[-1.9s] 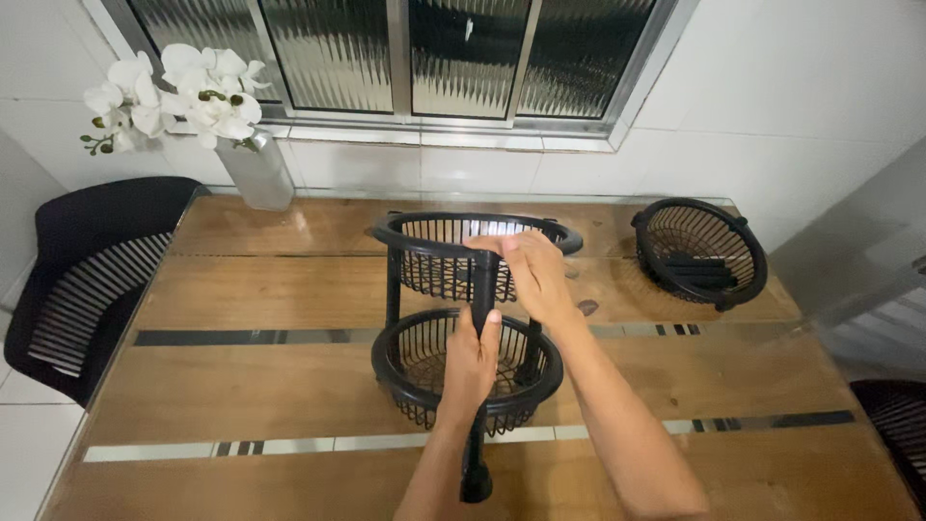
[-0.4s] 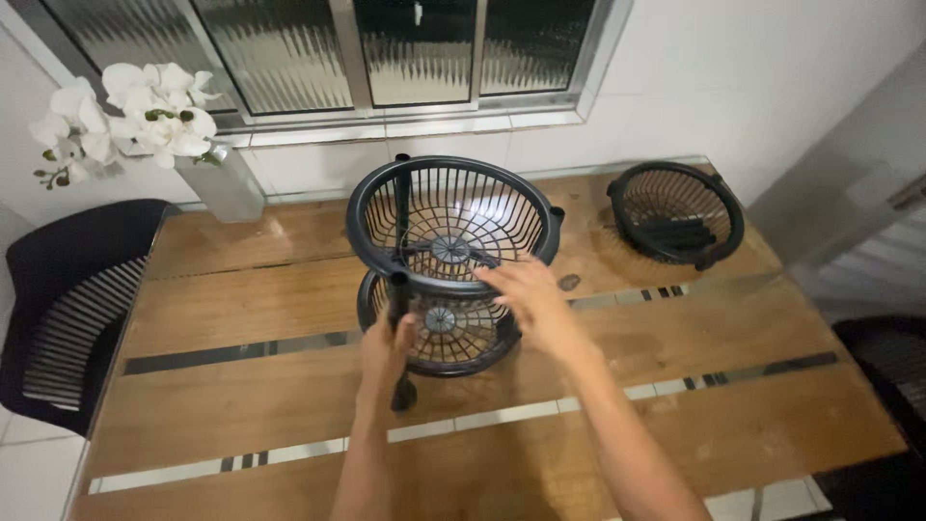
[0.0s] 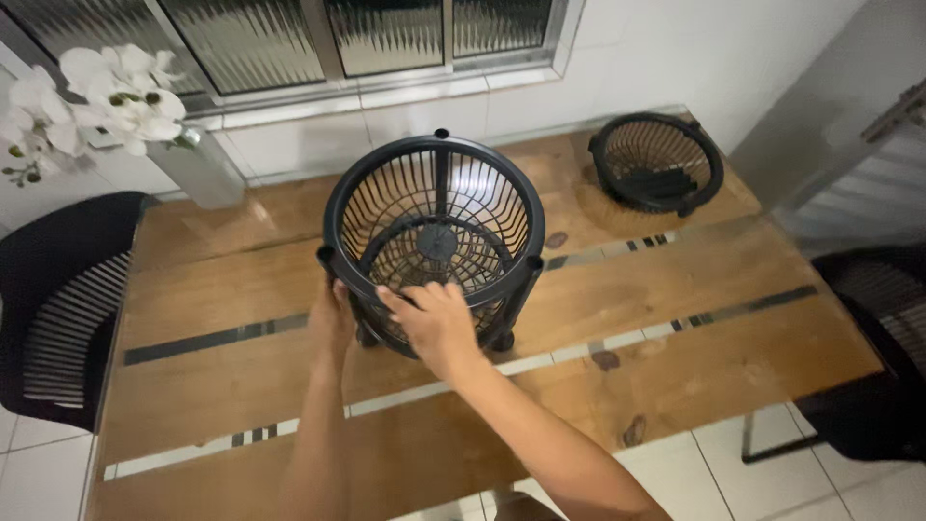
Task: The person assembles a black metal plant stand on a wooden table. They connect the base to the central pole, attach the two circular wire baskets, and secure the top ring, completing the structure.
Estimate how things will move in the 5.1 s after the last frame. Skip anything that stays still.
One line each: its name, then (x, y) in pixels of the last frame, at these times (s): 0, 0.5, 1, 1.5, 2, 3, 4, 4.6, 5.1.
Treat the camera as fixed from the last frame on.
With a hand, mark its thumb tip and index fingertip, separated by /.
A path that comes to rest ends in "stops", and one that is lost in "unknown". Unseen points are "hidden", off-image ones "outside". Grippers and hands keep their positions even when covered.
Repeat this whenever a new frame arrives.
black two-tier basket stand: (434, 249) (435, 256) (421, 269) (429, 273) (432, 280) (441, 253) stops
left hand: (341, 281)/(331, 262) (484, 355)/(474, 337) (485, 310)/(477, 298) (447, 267)/(455, 282) (455, 263)/(463, 272) (453, 292)/(455, 312) (440, 370)/(427, 361) (669, 281)/(659, 274) (681, 200)/(674, 195)
right hand: (397, 315)/(382, 289) (358, 311)/(350, 272) (492, 281)/(473, 236) (440, 257)/(418, 194) (407, 245)/(413, 200) (427, 277)/(421, 234) (471, 346)/(465, 304) (689, 274)/(687, 249) (716, 200)/(712, 189)

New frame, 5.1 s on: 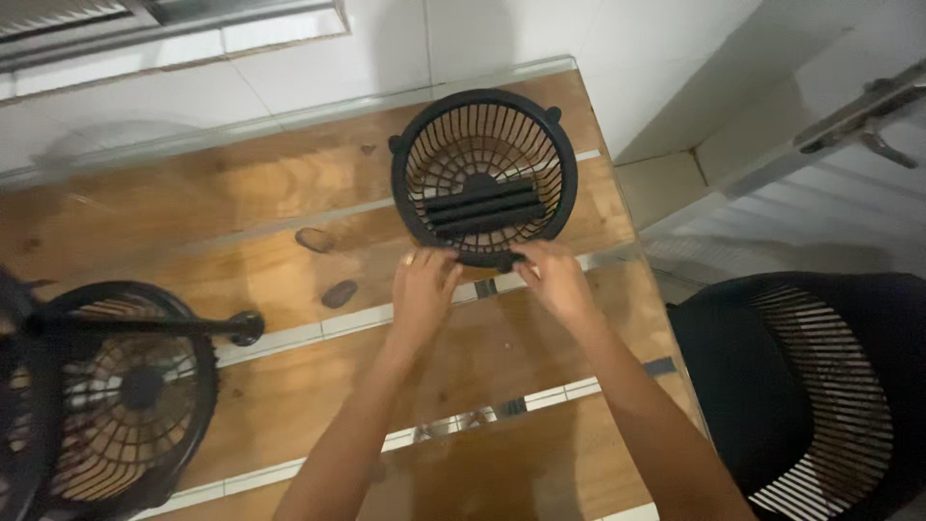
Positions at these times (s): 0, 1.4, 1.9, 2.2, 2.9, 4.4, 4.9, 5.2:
black two-tier basket stand: (80, 394) (80, 394) (80, 394) (80, 394) (80, 394) (80, 394) (72, 423) outside
black plastic tube: (489, 221) (429, 280) (222, 511) outside outside outside outside outside
left hand: (457, 270)/(451, 258) (377, 406)/(374, 391) outside outside outside outside outside outside
right hand: (517, 265)/(514, 245) (456, 312)/(457, 277) outside outside outside outside outside outside

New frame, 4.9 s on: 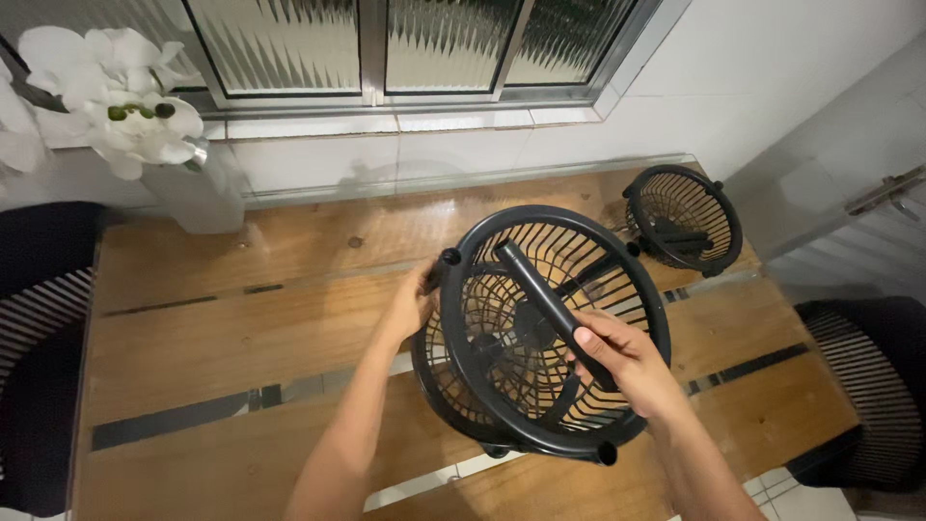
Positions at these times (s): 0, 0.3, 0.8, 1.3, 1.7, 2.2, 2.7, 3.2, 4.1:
black two-tier basket stand: (524, 333) (515, 348) (492, 382) (486, 387) (485, 396) (495, 412) (483, 403) (471, 379) (481, 345)
black plastic tube: (557, 314) (565, 331) (602, 348) (624, 345) (645, 353) (679, 384) (649, 363) (598, 306) (368, 271)
left hand: (446, 289)/(448, 258) (447, 313)/(461, 283) (485, 351)/(471, 314) (486, 364)/(469, 325) (489, 375)/(472, 341) (500, 394)/(478, 359) (496, 385)/(473, 355) (459, 365)/(436, 343) (375, 330)/(374, 311)
right hand: (579, 331)/(561, 320) (585, 344)/(565, 330) (633, 365)/(610, 343) (652, 365)/(635, 314) (654, 371)/(656, 323) (625, 390)/(688, 372) (619, 362)/(680, 337) (502, 507)/(532, 433) (501, 504)/(504, 459)

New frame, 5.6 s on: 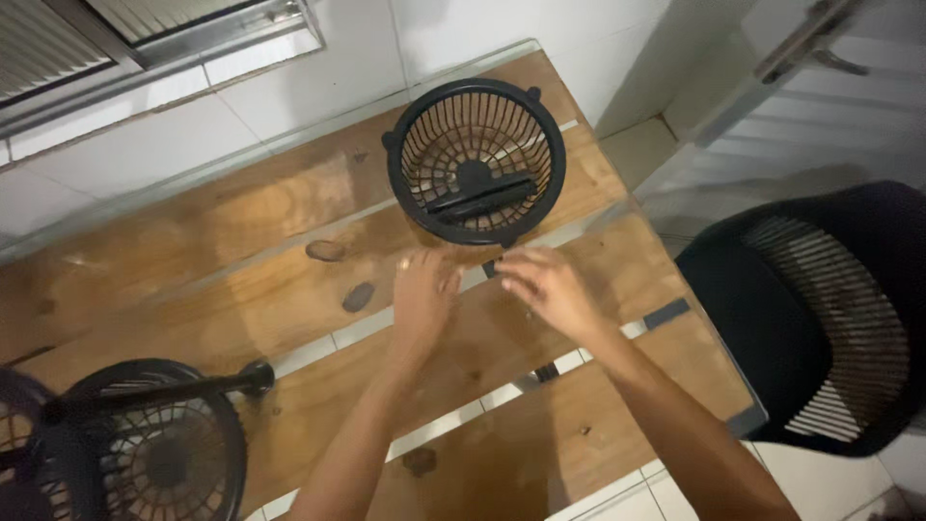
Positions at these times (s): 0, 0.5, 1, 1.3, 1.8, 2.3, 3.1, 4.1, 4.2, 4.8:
black two-tier basket stand: (94, 463) (94, 463) (94, 463) (94, 463) (94, 463) (94, 463) (94, 463) (94, 463) (94, 463) (249, 377)
black plastic tube: (486, 203) (486, 203) (479, 214) (471, 209) (351, 380) outside outside outside outside outside
left hand: (459, 273)/(448, 257) (447, 219)/(452, 214) (450, 218)/(449, 211) (432, 234)/(423, 209) (289, 489)/(258, 466) outside outside outside outside outside
right hand: (506, 286)/(501, 266) (507, 220)/(497, 200) (506, 203)/(491, 196) (500, 221)/(498, 197) (369, 413)/(365, 383) outside outside outside outside outside

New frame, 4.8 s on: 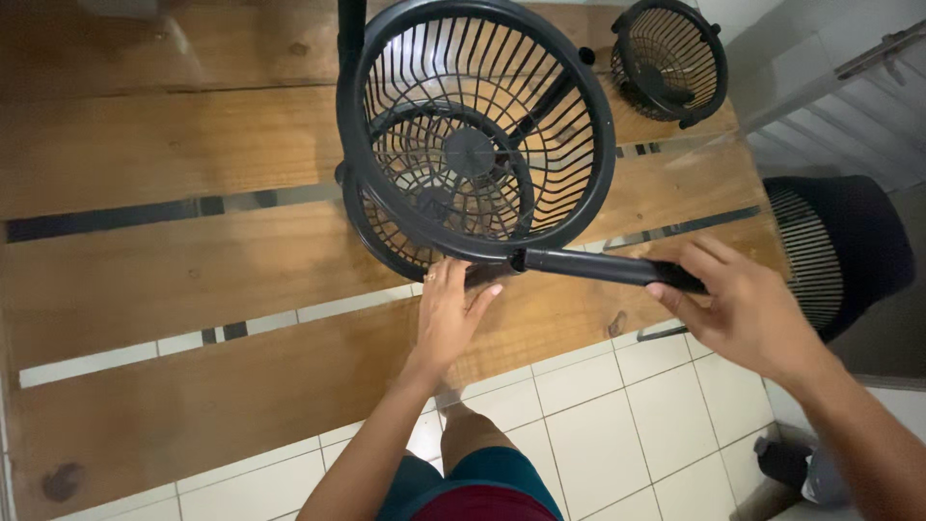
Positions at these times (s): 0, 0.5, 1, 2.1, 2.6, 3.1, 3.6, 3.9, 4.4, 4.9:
black two-tier basket stand: (457, 162) (458, 159) (466, 156) (435, 123) (426, 125) (427, 120) (427, 131) (415, 138) (406, 164) (406, 164)
black plastic tube: (352, 29) (339, 23) (350, 9) outside outside outside outside outside outside outside
black plastic tube: (611, 269) (618, 244) (622, 233) (712, 175) (697, 169) (702, 204) hidden (582, 203) (735, 204) (735, 204)
left hand: (499, 288)/(473, 254) (499, 283)/(486, 251) (500, 282)/(492, 255) (466, 237)/(460, 219) (464, 234)/(451, 225) (458, 237)/(450, 217) (447, 229)/(438, 237) (416, 236)/(410, 242) (401, 258)/(384, 251) (570, 308)/(554, 301)
right hand: (647, 293)/(657, 263) (661, 259)/(627, 220) (624, 268)/(574, 219) (649, 189)/(728, 165) (622, 175)/(705, 161) (613, 183)/(677, 211) (549, 292)/(533, 227) (551, 303)/(567, 261) (690, 289)/(702, 262) (798, 241)/(802, 219)

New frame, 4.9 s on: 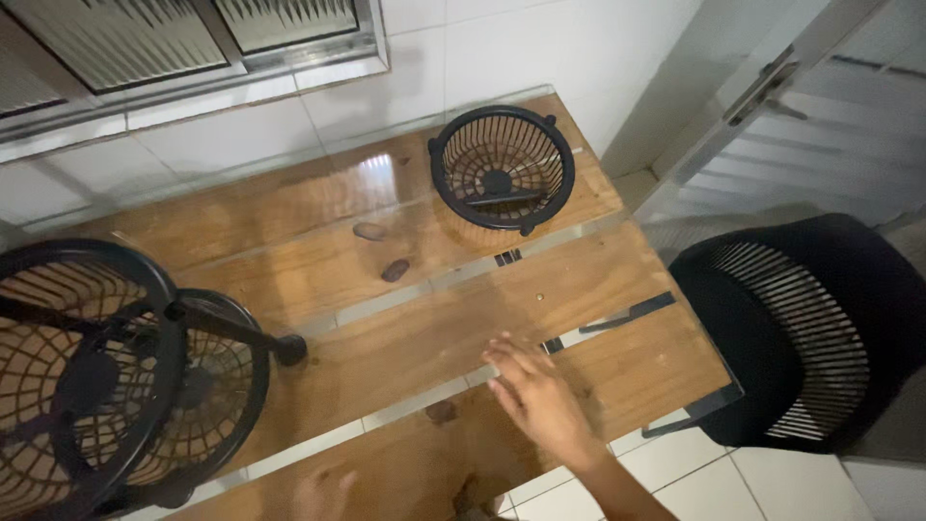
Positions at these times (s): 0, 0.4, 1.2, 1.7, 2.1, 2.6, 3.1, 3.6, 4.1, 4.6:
black plastic tube: (505, 198) (505, 198) (470, 211) (476, 209) (427, 309) (359, 410) (314, 410) (287, 402) (293, 411) (290, 344)
left hand: (377, 480)/(363, 474) (480, 288)/(464, 272) (449, 203)/(448, 198) (455, 204)/(454, 185) (403, 398)/(385, 368) outside/(245, 472) (272, 493)/(192, 438) (53, 476)/(31, 404) (40, 380)/(101, 338) (47, 385)/(79, 344)
right hand: (495, 382)/(490, 355) (531, 282)/(526, 258) (496, 206)/(488, 197) (497, 207)/(490, 192) (450, 318)/(444, 295) (362, 467)/(357, 427) (317, 475)/(311, 433) (271, 469)/(272, 425) (246, 482)/(259, 436) (245, 411)/(249, 375)

